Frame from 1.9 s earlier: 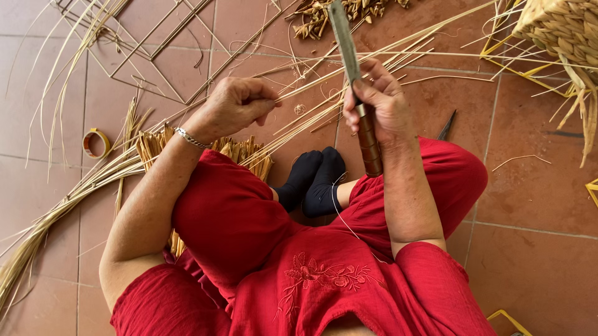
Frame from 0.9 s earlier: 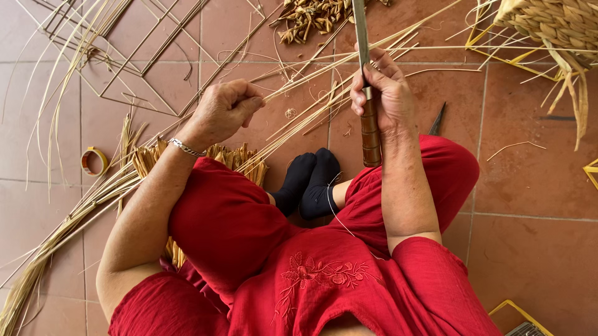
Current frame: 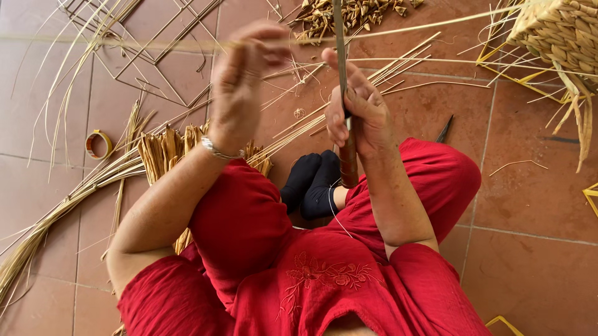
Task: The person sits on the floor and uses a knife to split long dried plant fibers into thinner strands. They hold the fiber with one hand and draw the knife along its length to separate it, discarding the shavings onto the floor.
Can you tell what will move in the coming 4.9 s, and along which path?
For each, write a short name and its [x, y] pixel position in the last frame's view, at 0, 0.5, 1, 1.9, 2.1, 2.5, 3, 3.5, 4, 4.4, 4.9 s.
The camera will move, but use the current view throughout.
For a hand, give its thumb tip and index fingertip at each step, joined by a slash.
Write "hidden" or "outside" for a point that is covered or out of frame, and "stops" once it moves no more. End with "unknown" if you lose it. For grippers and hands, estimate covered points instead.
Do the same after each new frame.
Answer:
knife with wooden handle: [345, 103] [426, 82] [413, 95] [340, 89] [360, 84] [397, 71] [386, 83] [430, 76] [393, 78] [380, 81] [416, 66]
long pale fiber strip: [294, 42] hidden hidden [299, 70] [308, 59] [321, 56] [339, 58] [329, 46] [340, 60] stops
right hand: [352, 93]/[333, 57] [444, 52]/[432, 26] [423, 76]/[414, 43] [341, 73]/[335, 46] [368, 64]/[356, 31] [410, 53]/[401, 17] [396, 67]/[392, 29] [438, 57]/[450, 23] [397, 61]/[428, 17] [381, 68]/[406, 20] [415, 54]/[436, 23]

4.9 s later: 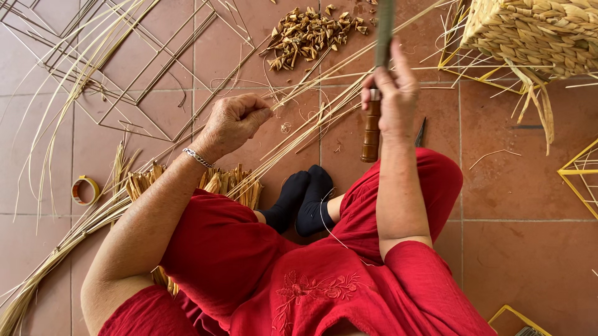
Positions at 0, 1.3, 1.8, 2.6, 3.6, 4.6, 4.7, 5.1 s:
knife with wooden handle: [378, 79] [366, 99] [317, 115] [308, 122] [365, 95] [361, 95] [362, 95] [317, 118]
long pale fiber strip: [308, 86] [298, 90] [315, 81] [316, 89] [315, 91] [314, 90] [310, 80] [321, 82]
left hand: [269, 114]/[269, 115] [258, 114]/[257, 117] [277, 106]/[277, 107] [286, 109]/[284, 106] [269, 112]/[266, 110] [270, 111]/[268, 111] [267, 109]/[266, 111] [277, 108]/[280, 119]
right hand: [376, 69]/[390, 40] [369, 82]/[358, 53] [319, 105]/[313, 81] [307, 110]/[308, 98] [366, 79]/[363, 71] [361, 80]/[357, 73] [362, 80]/[356, 67] [315, 109]/[310, 94]

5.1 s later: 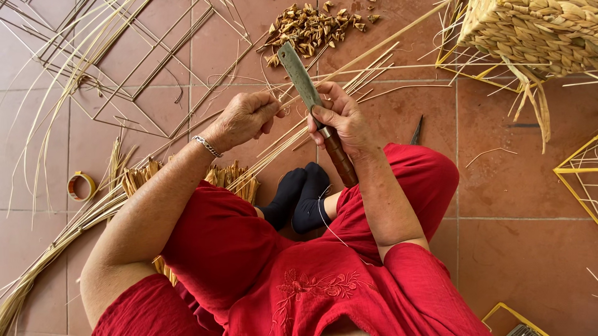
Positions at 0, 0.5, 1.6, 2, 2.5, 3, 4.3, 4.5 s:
knife with wooden handle: [318, 116] [314, 117] [368, 93] [327, 112] [393, 88] [317, 120] [319, 118] [313, 121]
long pale fiber strip: [322, 79] [320, 85] [312, 95] [307, 95] [318, 89] [321, 84] stops
left hand: [278, 105]/[280, 116] [287, 107]/[285, 112] [270, 117]/[269, 123] [283, 111]/[281, 113] [273, 113]/[271, 106] [289, 108]/[288, 106] [293, 112]/[292, 110] [294, 112]/[294, 109]
right hand: [316, 106]/[311, 91] [311, 109]/[312, 97] [365, 78]/[367, 66] [327, 98]/[328, 88] [395, 69]/[396, 59] [315, 108]/[313, 92] [315, 110]/[315, 97] [310, 112]/[310, 98]

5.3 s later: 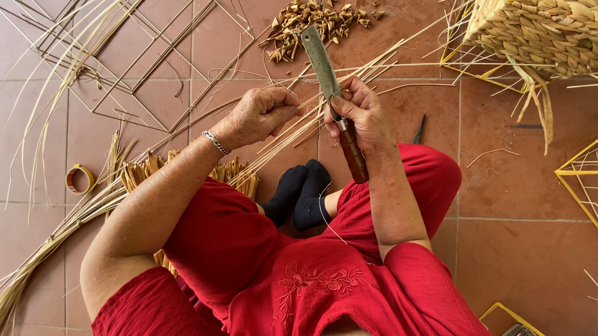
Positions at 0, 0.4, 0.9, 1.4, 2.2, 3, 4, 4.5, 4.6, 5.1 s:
knife with wooden handle: [335, 105] [345, 99] [350, 97] [332, 105] [331, 107] [385, 89] [386, 91] [367, 93] [371, 84] [402, 92]
long pale fiber strip: [316, 97] [321, 94] [321, 91] [341, 78] [342, 76] [335, 86] [112, 45] [13, 27] hidden hidden
left hand: [299, 111]/[299, 113] [297, 111]/[299, 115] [293, 111]/[296, 108] [301, 108]/[305, 104] [303, 109]/[305, 101] [292, 110]/[296, 102] [133, 68]/[136, 72] outside outside [225, 67]/[225, 72]
right hand: [335, 96]/[334, 90] [348, 89]/[347, 85] [350, 84]/[350, 77] [333, 97]/[335, 90] [332, 95]/[335, 91] [392, 71]/[387, 59] [393, 68]/[382, 55] [369, 70]/[365, 58] [374, 63]/[372, 51] [419, 67]/[417, 56]

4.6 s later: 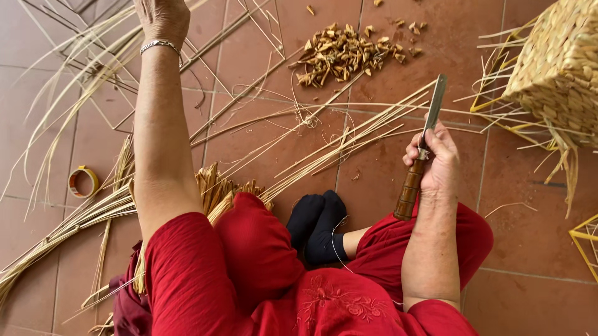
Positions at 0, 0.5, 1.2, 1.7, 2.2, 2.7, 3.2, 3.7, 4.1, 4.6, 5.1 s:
knife with wooden handle: [423, 147] [451, 158] [452, 144] [435, 129] [431, 135] [475, 113] [406, 123] [424, 141] [365, 153] [407, 159] [387, 163]
long pale curved fiber strip: [266, 118] [266, 118] [266, 118] [304, 76] [370, 115] [321, 124] [311, 173] [248, 169] [241, 206] [242, 173] [233, 167]
left hand: [189, 10]/[188, 16] [274, 102]/[272, 106] [284, 124]/[288, 111] [287, 84]/[289, 79] [301, 102]/[302, 100] [133, 142]/[142, 144] [213, 130]/[209, 106] [312, 135]/[313, 131] [353, 132]/[357, 119] [349, 122]/[352, 115] [350, 132]/[354, 128]
right hand: [431, 129]/[429, 117] [472, 139]/[470, 127] [467, 129]/[466, 117] [449, 111]/[447, 96] [445, 127]/[431, 84] [493, 87]/[477, 57] [412, 107]/[400, 88] [436, 123]/[426, 96] [368, 142]/[359, 126] [427, 128]/[407, 118] [408, 148]/[377, 121]

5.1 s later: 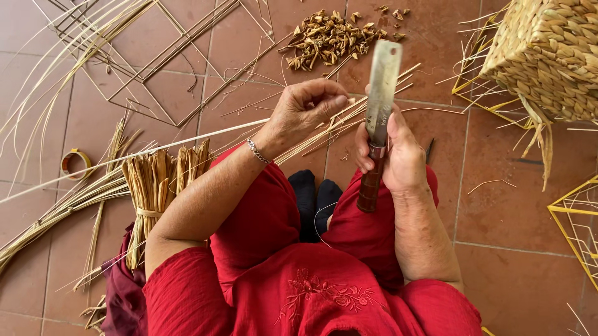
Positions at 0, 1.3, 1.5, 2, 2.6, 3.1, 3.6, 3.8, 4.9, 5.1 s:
knife with wooden handle: [377, 131] [371, 141] [372, 141] [368, 142] [364, 141] [365, 141] [361, 140] [363, 138] stops
long pale curved fiber strip: [224, 131] [232, 130] [232, 130] [231, 129] [232, 128] [227, 122] [223, 107] [222, 119] [221, 128] [219, 135]
left hand: [341, 102]/[345, 98] [343, 116]/[342, 114] [343, 116]/[342, 115] [342, 117]/[341, 115] [342, 117]/[338, 115] [344, 114]/[336, 115] [341, 118]/[329, 116] [340, 115]/[331, 114] [339, 116]/[336, 111] [336, 117]/[326, 117]
right hand: [398, 114]/[368, 90] [391, 131]/[352, 113] [391, 131]/[351, 113] [386, 132]/[350, 113] [381, 130]/[350, 115] [380, 132]/[350, 113] [377, 131]/[354, 116] [380, 130]/[354, 114] [384, 122]/[354, 108] [385, 122]/[341, 109]

